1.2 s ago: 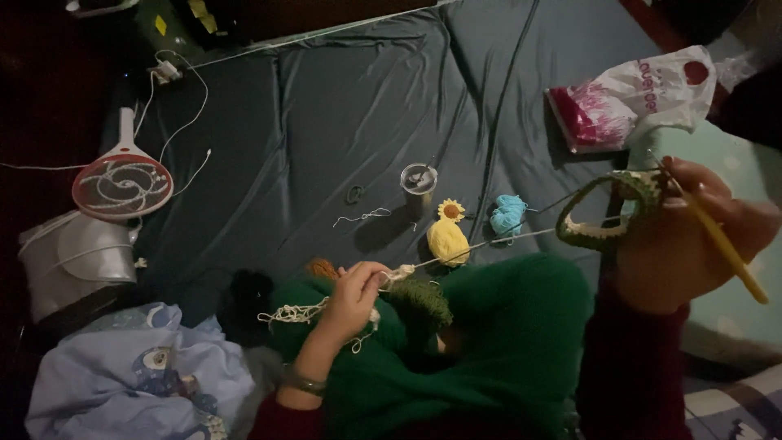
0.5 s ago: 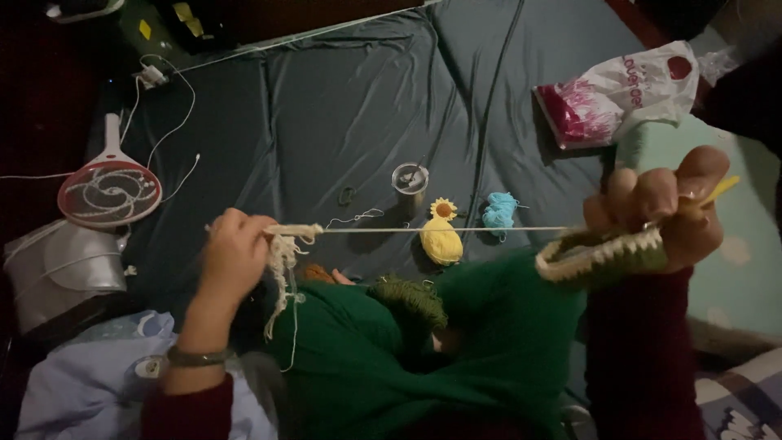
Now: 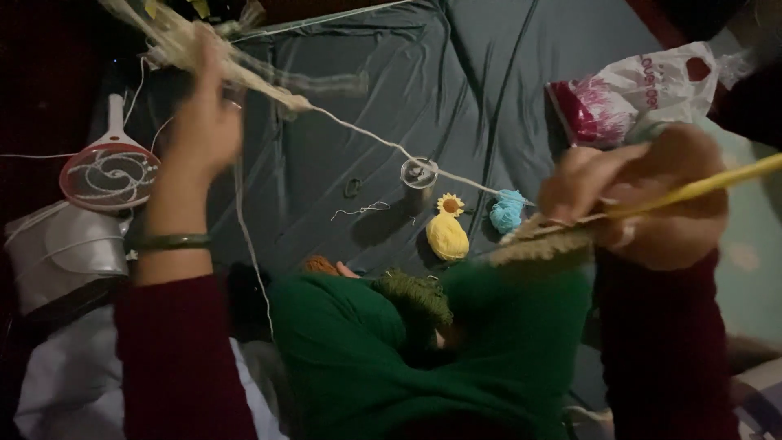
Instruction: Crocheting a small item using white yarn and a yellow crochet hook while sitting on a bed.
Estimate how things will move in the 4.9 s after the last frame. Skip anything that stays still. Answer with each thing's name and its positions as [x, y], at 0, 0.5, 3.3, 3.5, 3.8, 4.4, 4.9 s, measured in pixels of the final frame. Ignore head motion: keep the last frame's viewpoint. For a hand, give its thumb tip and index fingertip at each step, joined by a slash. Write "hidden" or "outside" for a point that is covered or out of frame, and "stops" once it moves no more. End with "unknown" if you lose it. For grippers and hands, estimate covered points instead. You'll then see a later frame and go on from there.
yellow crochet hook: [684, 193] [571, 122] [498, 351] [467, 367] [434, 356] hidden hidden
green and white crocheted ring: [544, 244] [477, 159] hidden [479, 323] [465, 316] [442, 335] [442, 335]
tangled white yarn: [202, 51] [436, 252] stops
orange yarn ball: [319, 265] [319, 265] hidden hidden hidden [383, 214] [294, 168]
left hand: [231, 114]/[208, 36] [357, 265]/[374, 259] unknown
right hand: [612, 233]/[630, 162] [524, 125]/[535, 117] [477, 339]/[467, 323] [455, 352]/[444, 338] [429, 344]/[419, 326] [420, 276]/[410, 228] [390, 304]/[381, 303]

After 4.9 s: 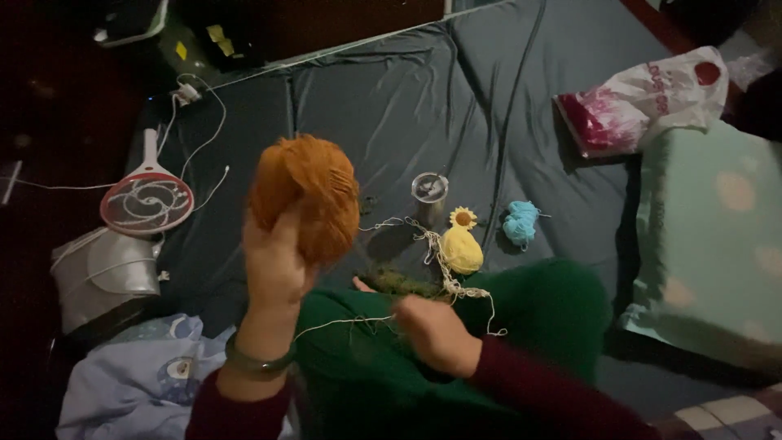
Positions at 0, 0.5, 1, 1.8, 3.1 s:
orange yarn ball: [305, 198] [371, 295] [332, 254] [340, 258] [396, 301]
left hand: [311, 206]/[283, 166] [348, 313]/[337, 294] [338, 290]/[308, 276] [347, 300]/[326, 309] [376, 319]/[381, 298]
right hand: [402, 322]/[394, 321] [400, 340]/[400, 338] [405, 398]/[403, 398] [399, 381]/[398, 388] [434, 296]/[433, 306]

